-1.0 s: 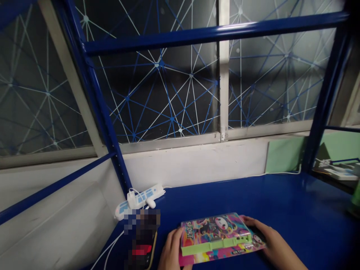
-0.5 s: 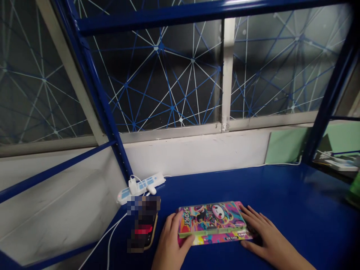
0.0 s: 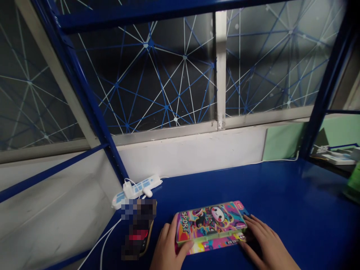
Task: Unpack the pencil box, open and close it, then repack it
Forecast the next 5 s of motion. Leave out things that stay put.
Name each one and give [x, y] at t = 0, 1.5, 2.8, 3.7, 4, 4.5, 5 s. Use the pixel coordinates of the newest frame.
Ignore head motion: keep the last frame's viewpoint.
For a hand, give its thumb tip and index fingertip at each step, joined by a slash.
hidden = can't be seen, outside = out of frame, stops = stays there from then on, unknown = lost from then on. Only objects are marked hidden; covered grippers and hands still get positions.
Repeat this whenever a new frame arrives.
colorful cartoon pencil box: [211, 222] [212, 222] [221, 224] hidden hidden [195, 228] [196, 223]
printed cardboard backing card: [214, 243] [215, 243] [225, 214] [214, 222] [215, 222] [241, 211] [246, 214]
clear plastic blister tray: [212, 224] [213, 224] [222, 223] hidden hidden [186, 237] [185, 218]
left hand: [184, 238]/[176, 215] [183, 240]/[177, 214] [177, 236]/[181, 233] [173, 235]/[169, 225] [172, 236]/[169, 225] [171, 234]/[166, 225] [205, 246]/[201, 219]
right hand: [243, 240]/[242, 221] [244, 239]/[242, 226] [255, 238]/[257, 215] [223, 264]/[219, 245] outside/[178, 238] [229, 245]/[212, 222] [227, 236]/[212, 225]

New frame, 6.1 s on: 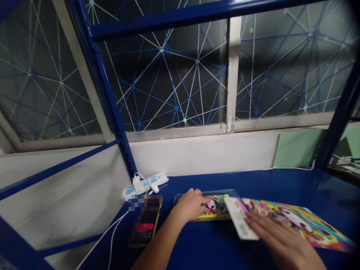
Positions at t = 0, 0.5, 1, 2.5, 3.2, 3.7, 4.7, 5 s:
colorful cartoon pencil box: [209, 205] [210, 207] [208, 204] [210, 203] [225, 246] [224, 247] [223, 233] [223, 234]
printed cardboard backing card: [287, 224] [219, 248] [210, 224] stops
clear plastic blister tray: [209, 202] [210, 201] [208, 197] [209, 196] [206, 194] stops
left hand: [211, 211]/[213, 203] [213, 218]/[211, 202] [210, 215]/[209, 199] [216, 215]/[204, 196] [215, 259]/[218, 245] outside/[203, 246] [196, 253]/[190, 214] [197, 258]/[188, 211]
right hand: [268, 241]/[248, 226] outside/[187, 254] [217, 204]/[215, 200] [215, 202]/[218, 193] [252, 268]/[244, 248] outside/[245, 238] [251, 256]/[239, 227] [251, 258]/[239, 228]

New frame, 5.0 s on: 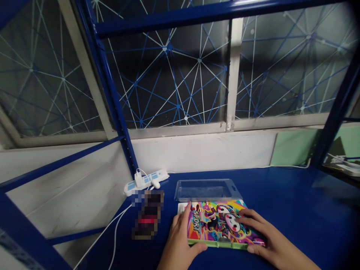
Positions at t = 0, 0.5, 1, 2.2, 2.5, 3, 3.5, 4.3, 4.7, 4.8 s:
colorful cartoon pencil box: [223, 226] [226, 233] [229, 235] [224, 229] [219, 226] [222, 227] [219, 223] [213, 223] stops
left hand: [198, 248]/[189, 205] [200, 252]/[184, 202] [205, 259]/[188, 206] [198, 240]/[189, 208] [194, 225]/[192, 217] [195, 232]/[188, 211] [197, 244]/[183, 204] [198, 243]/[181, 202] [198, 245]/[184, 205] [198, 245]/[186, 206]
right hand: [249, 247]/[238, 221] [251, 214]/[247, 217] [254, 213]/[253, 205] [259, 228]/[251, 213] [256, 238]/[246, 216] [254, 220]/[247, 212] [243, 215]/[238, 212] [212, 213]/[212, 213] stops

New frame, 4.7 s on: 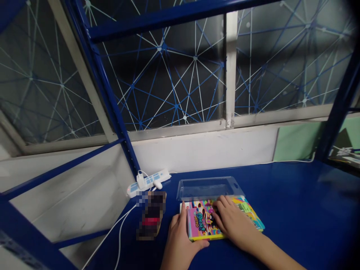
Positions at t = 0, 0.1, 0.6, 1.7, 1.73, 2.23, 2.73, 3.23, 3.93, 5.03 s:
colorful cartoon pencil box: [217, 221] [216, 222] [215, 220] [219, 225] [218, 225] [217, 225] [215, 221] [216, 221] [225, 232] [216, 195]
left hand: [201, 244]/[186, 205] [201, 244]/[188, 206] [202, 244]/[192, 210] [196, 249]/[194, 213] [196, 245]/[192, 212] [194, 236]/[187, 211] [184, 218]/[173, 203] [187, 230]/[183, 217] [189, 243]/[198, 225] [196, 207]/[184, 191]
right hand: [215, 212]/[215, 212] [214, 212]/[215, 212] [213, 209]/[213, 206] [260, 249]/[253, 210] [261, 248]/[253, 211] [260, 254]/[251, 215] [248, 219]/[245, 210] [244, 231]/[240, 214] [263, 238]/[250, 218] [237, 204]/[235, 182]

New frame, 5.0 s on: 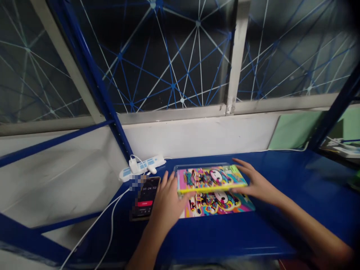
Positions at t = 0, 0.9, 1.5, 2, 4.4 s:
colorful cartoon pencil box: [211, 179] [202, 172] [203, 172] [201, 173] [194, 181]
printed cardboard backing card: [214, 204] [214, 204] [214, 202] [221, 210] [252, 192]
clear plastic blister tray: [205, 167] [205, 167] [205, 167] [204, 173] [192, 182]
left hand: [190, 191]/[179, 175] [182, 177]/[177, 171] [195, 184]/[199, 174] [199, 178]/[201, 177] [210, 187]/[210, 176]
right hand: [232, 188]/[230, 167] [219, 175]/[218, 158] [206, 221]/[197, 189] [219, 203]/[219, 193] [239, 170]/[245, 179]

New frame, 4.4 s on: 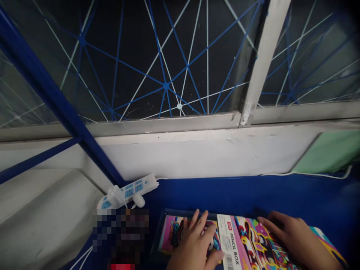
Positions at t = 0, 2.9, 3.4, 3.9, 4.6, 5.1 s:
colorful cartoon pencil box: [194, 235] hidden hidden [215, 229] [223, 263] [221, 255]
printed cardboard backing card: [276, 246] hidden [220, 248] [222, 251] outside outside
clear plastic blister tray: [191, 229] hidden hidden [214, 226] [222, 258] [221, 252]

